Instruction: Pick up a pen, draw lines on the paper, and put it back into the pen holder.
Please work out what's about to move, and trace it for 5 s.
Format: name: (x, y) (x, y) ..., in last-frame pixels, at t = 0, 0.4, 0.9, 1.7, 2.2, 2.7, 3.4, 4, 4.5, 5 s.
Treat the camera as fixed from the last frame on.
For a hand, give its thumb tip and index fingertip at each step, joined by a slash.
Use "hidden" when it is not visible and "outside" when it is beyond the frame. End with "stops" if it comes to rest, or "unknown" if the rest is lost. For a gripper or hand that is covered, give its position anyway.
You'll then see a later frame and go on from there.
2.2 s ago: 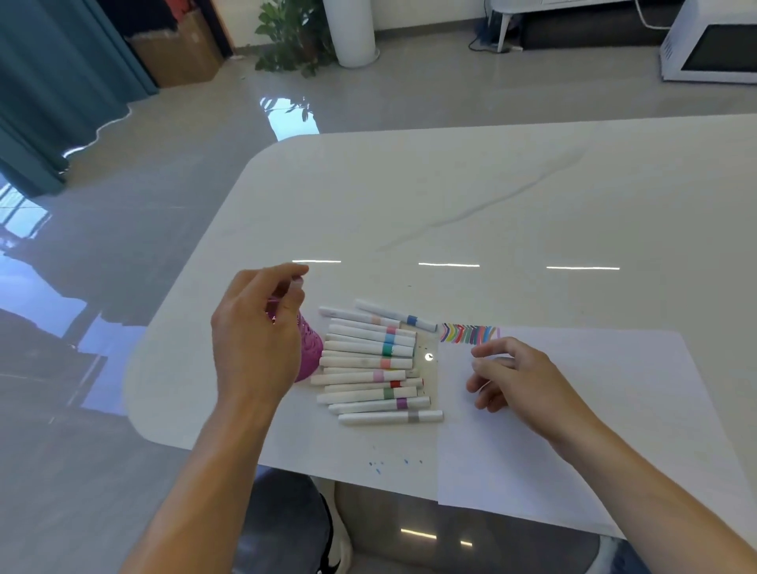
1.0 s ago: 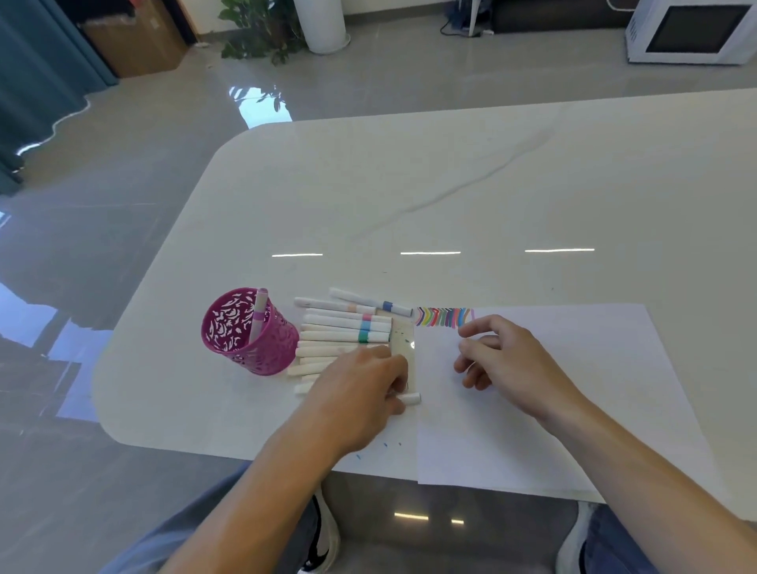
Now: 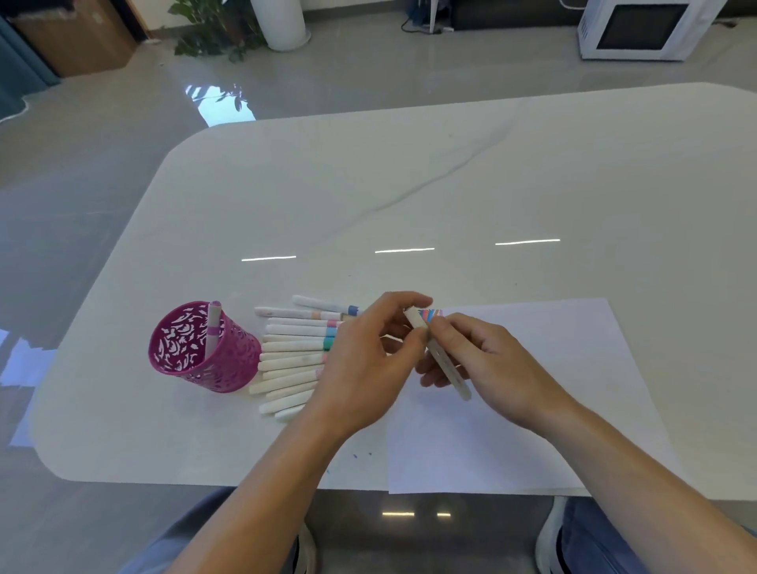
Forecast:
white marker with gray band: (439, 354) (469, 358) (466, 361) (490, 328) (497, 327) (488, 328) (486, 329) (490, 334) (491, 336) (502, 308)
left hand: (424, 329)/(433, 300) (442, 353)/(448, 351) (429, 351)/(442, 366) (433, 368)/(436, 357) (434, 372)/(436, 364) (433, 377)/(436, 369) (432, 374)/(437, 365) (432, 374)/(439, 363) (433, 374)/(440, 363) (433, 366)/(437, 357)
right hand: (435, 319)/(421, 347) (445, 358)/(453, 365) (449, 362)/(479, 378) (489, 311)/(467, 313) (466, 310)/(463, 318) (465, 323)/(475, 327) (463, 325)/(473, 330) (458, 331)/(478, 338) (456, 334)/(481, 342) (471, 306)/(480, 307)

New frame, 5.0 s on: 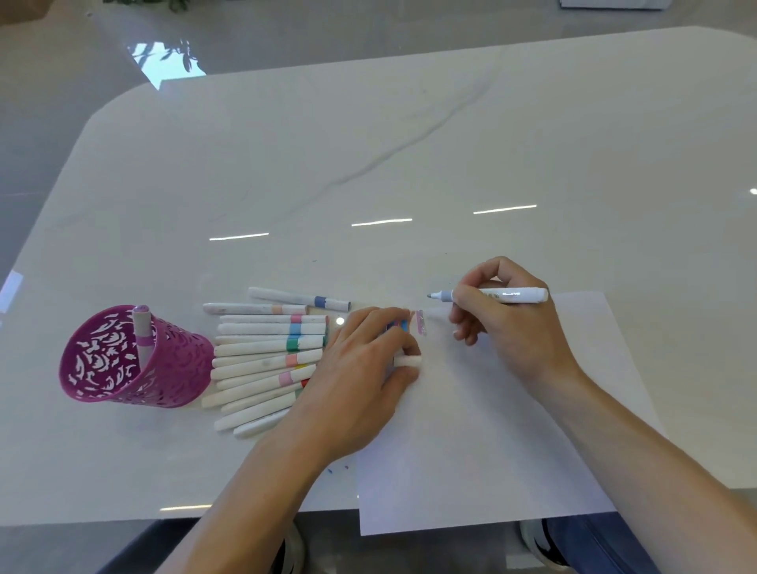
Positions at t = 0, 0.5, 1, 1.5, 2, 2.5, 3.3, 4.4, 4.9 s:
white marker with gray band: (490, 295) (481, 291) (460, 302) (461, 312) (422, 283) (294, 291) (137, 310) (148, 336) (148, 336)
white marker with purple band: (261, 424) (261, 424) (261, 424) (261, 424) (261, 424) (261, 424) (261, 424) (324, 412) (331, 409)
left hand: (414, 364)/(418, 353) (406, 327)/(404, 317) (412, 334)/(422, 326) (410, 334)/(420, 315) (386, 298)/(385, 286) (292, 275)/(283, 248) (141, 315)/(138, 282) (337, 405)/(342, 391) (367, 390)/(368, 382)
right hand: (454, 294)/(465, 294) (468, 295)/(456, 302) (452, 300)/(444, 314) (450, 310)/(444, 321) (431, 312)/(429, 318) (424, 369)/(425, 377) (415, 366)/(420, 376) stops

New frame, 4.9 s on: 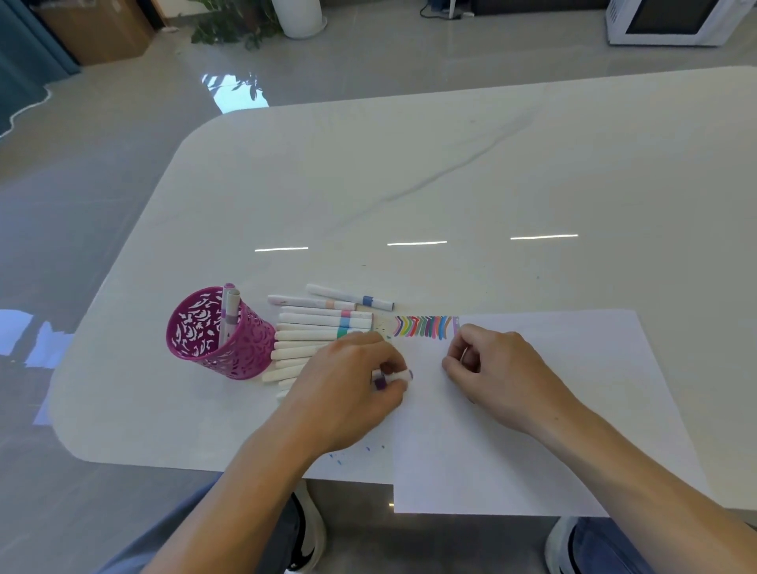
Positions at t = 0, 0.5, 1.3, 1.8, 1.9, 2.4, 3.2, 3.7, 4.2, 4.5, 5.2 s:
white marker with purple band: (381, 380) (438, 359) (491, 351) (494, 350) (494, 352) (506, 311) (515, 326) (508, 328) (508, 333) stops
left hand: (408, 375)/(408, 370) (418, 324)/(430, 300) (448, 349)/(443, 367) (434, 346)/(451, 358) (430, 349)/(451, 360) (442, 355)/(445, 343) (443, 369)/(447, 360) (442, 366)/(445, 356) stops
right hand: (451, 361)/(455, 370) (453, 353)/(457, 365) (457, 354)/(472, 365) (461, 345)/(510, 371) (458, 345)/(515, 372) (503, 312)/(479, 298) (485, 325)/(493, 326) (479, 326)/(491, 330) (478, 331)/(495, 338) (476, 331)/(499, 339) (482, 338)/(503, 344)

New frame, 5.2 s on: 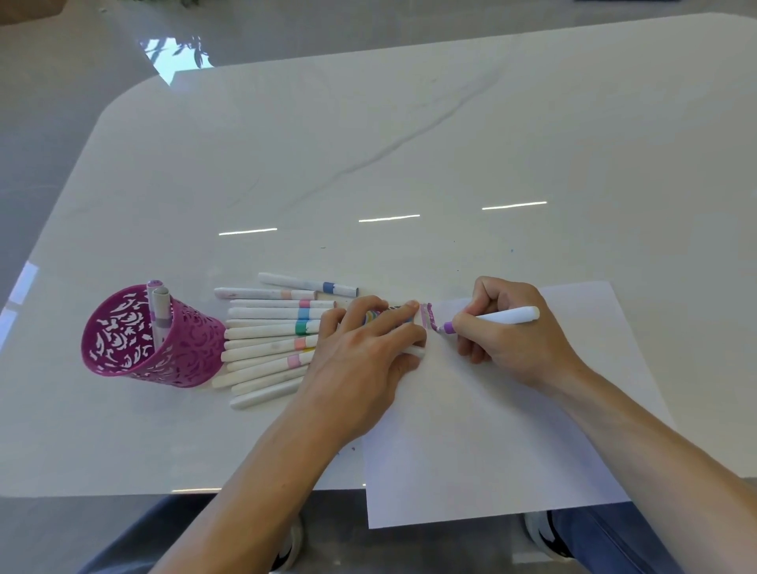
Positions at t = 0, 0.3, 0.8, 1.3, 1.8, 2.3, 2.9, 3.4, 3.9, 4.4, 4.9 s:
white marker with purple band: (488, 320) (501, 303) (494, 272) (484, 281) (466, 296) (463, 300) (443, 292) (341, 315) (149, 283) (155, 297) (160, 308)
left hand: (413, 355)/(421, 342) (414, 355)/(418, 345) (412, 314)/(410, 299) (413, 316)/(411, 307) (421, 321)/(418, 313) (416, 330)/(419, 315) (404, 310)/(406, 301) (348, 297)/(341, 284) (146, 274)/(145, 237) (158, 307)/(155, 283) (253, 303)/(239, 272)
right hand: (455, 322)/(478, 327) (464, 302)/(483, 306) (479, 265)/(467, 280) (470, 273)/(462, 292) (461, 284)/(458, 303) (455, 292)/(448, 309) (449, 292)/(441, 299) (419, 351)/(432, 349) stops

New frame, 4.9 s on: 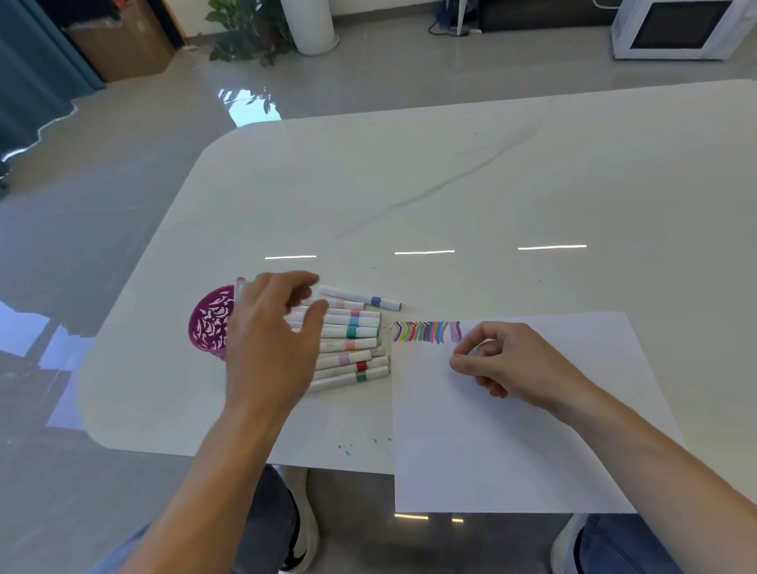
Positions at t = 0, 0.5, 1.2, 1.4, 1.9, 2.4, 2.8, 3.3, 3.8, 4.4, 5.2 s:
white marker with sage green band: (344, 380) (380, 373) (360, 428) (354, 445) (336, 494) (387, 443) (451, 368) (496, 360) (514, 355) (527, 353) (505, 337)
left hand: (322, 302)/(314, 278) (386, 371)/(389, 367) (421, 403)/(407, 383) (424, 409)/(405, 398) (418, 450)/(405, 420) (427, 378)/(427, 370) (419, 312)/(424, 305) (466, 354)/(471, 355) (471, 352)/(483, 359) (438, 354)/(464, 356) (460, 364)/(464, 354)
right hand: (453, 362)/(460, 361) (462, 359)/(463, 357) (469, 363)/(464, 359) (469, 362)/(464, 359) (469, 362)/(464, 360) (462, 361)/(462, 360) (446, 342)/(437, 363) (469, 362)/(491, 373) (489, 356)/(524, 371) (491, 348)/(540, 374) (503, 335)/(485, 317)

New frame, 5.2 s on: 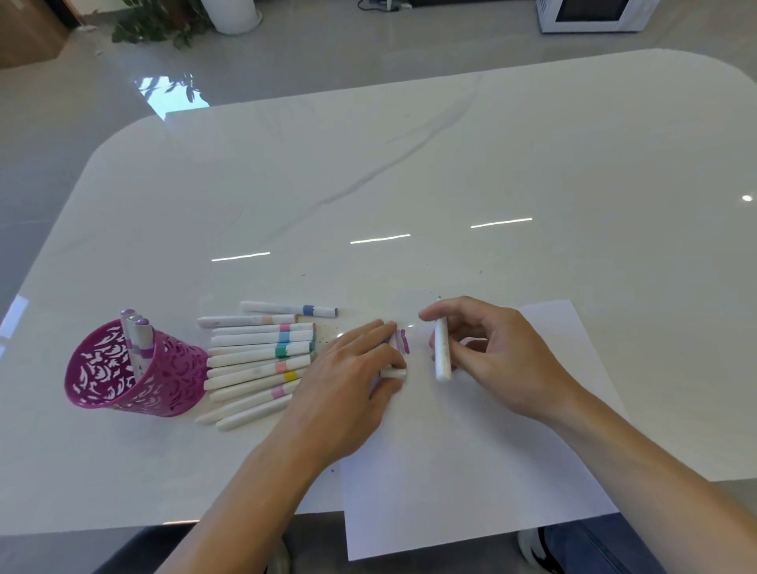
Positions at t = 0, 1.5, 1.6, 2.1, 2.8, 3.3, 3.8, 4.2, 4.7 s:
white marker with sage green band: (442, 347) (460, 350) (460, 350) (462, 350) (475, 324) (460, 296) (459, 295) (437, 309) (431, 313)
left hand: (402, 376)/(407, 363) (395, 386)/(402, 375) (395, 386)/(402, 375) (397, 383)/(404, 374) (395, 372)/(402, 360) (382, 342)/(381, 325) (396, 342)/(402, 333) (389, 340)/(397, 331) (382, 336)/(389, 326)
right hand: (444, 340)/(422, 323) (431, 345)/(450, 348) (431, 347)/(452, 347) (434, 350)/(457, 349) (445, 320)/(457, 323) (445, 294)/(434, 307) (442, 292)/(439, 309) (426, 307)/(424, 322) (421, 310)/(416, 323)

